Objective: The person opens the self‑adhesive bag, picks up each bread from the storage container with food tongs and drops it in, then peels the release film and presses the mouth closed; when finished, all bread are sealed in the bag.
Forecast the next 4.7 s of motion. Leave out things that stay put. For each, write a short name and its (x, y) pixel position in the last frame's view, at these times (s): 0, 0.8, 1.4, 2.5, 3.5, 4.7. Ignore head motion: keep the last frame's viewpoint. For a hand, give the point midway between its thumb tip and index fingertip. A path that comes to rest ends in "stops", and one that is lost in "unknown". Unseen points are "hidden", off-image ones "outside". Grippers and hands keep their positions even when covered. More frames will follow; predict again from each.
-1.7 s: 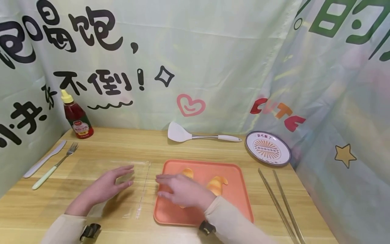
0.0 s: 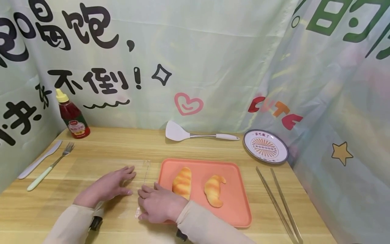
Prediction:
left hand: (136, 185) (139, 183) (136, 176) (134, 171) (134, 168) (132, 166)
right hand: (139, 211) (140, 212) (140, 210) (144, 204) (148, 202) (148, 200)

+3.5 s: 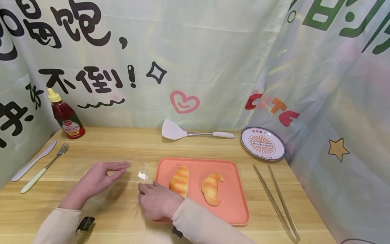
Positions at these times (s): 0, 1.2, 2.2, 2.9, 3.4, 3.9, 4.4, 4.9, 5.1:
right hand: (145, 202) (145, 201) (147, 203) (149, 195) (180, 171) (240, 168) (278, 189) unknown

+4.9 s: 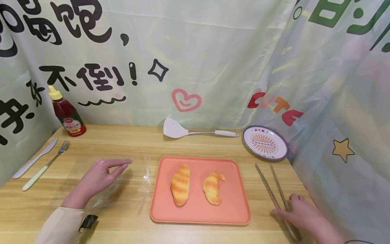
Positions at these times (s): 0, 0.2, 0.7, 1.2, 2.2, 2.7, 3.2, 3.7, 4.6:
metal food tongs: (278, 201) (278, 200) (280, 193) (279, 185) (249, 199) (247, 200) (248, 199) (246, 190) (210, 180)
curved croissant: (211, 187) (211, 187) (211, 187) (211, 187) (211, 187) (212, 188) (211, 187) (208, 179) (171, 173)

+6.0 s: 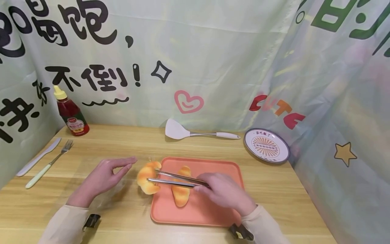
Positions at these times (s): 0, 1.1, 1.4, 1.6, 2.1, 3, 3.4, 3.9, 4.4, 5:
metal food tongs: (183, 181) (168, 181) (165, 181) (162, 182) (156, 183) (147, 183) (144, 181) (150, 178) (162, 177) (186, 177)
curved croissant: (146, 178) (135, 179) (131, 180) (128, 182) (122, 186) (114, 188) stops
right hand: (198, 189) (185, 189) (180, 189) (178, 189) (172, 189) (160, 187) (158, 186) (162, 184) (178, 182) (205, 187)

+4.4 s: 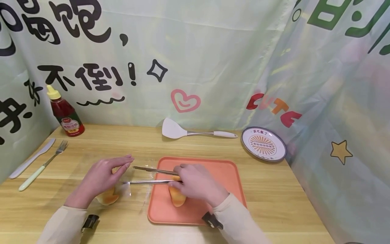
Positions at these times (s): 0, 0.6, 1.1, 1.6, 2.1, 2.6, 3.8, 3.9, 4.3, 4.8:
metal food tongs: (159, 177) (183, 178) (205, 181) (219, 191) (217, 202) (214, 205) (215, 193) (214, 192) (207, 188) (199, 187)
oval striped bread: (177, 186) (177, 186) (177, 186) (177, 186) (177, 186) (178, 185) (173, 186) (171, 186) (164, 183) (155, 184)
right hand: (175, 182) (202, 187) (221, 190) (236, 202) (234, 215) (230, 216) (233, 197) (232, 196) (224, 191) (216, 188)

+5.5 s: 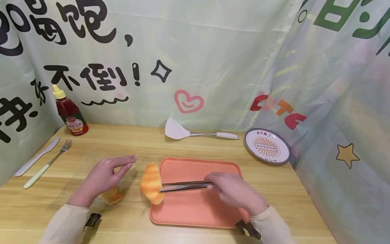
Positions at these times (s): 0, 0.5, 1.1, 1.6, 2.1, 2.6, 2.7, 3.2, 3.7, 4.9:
metal food tongs: (194, 185) (190, 184) (183, 182) (176, 181) (168, 180) (167, 177) (166, 176) (164, 176) (160, 175) (167, 175)
oval striped bread: (151, 183) (147, 182) (140, 182) (135, 181) (129, 182) (126, 182) stops
right hand: (209, 186) (204, 185) (197, 184) (192, 184) (184, 181) (181, 179) (180, 179) (178, 178) (175, 178) (182, 178)

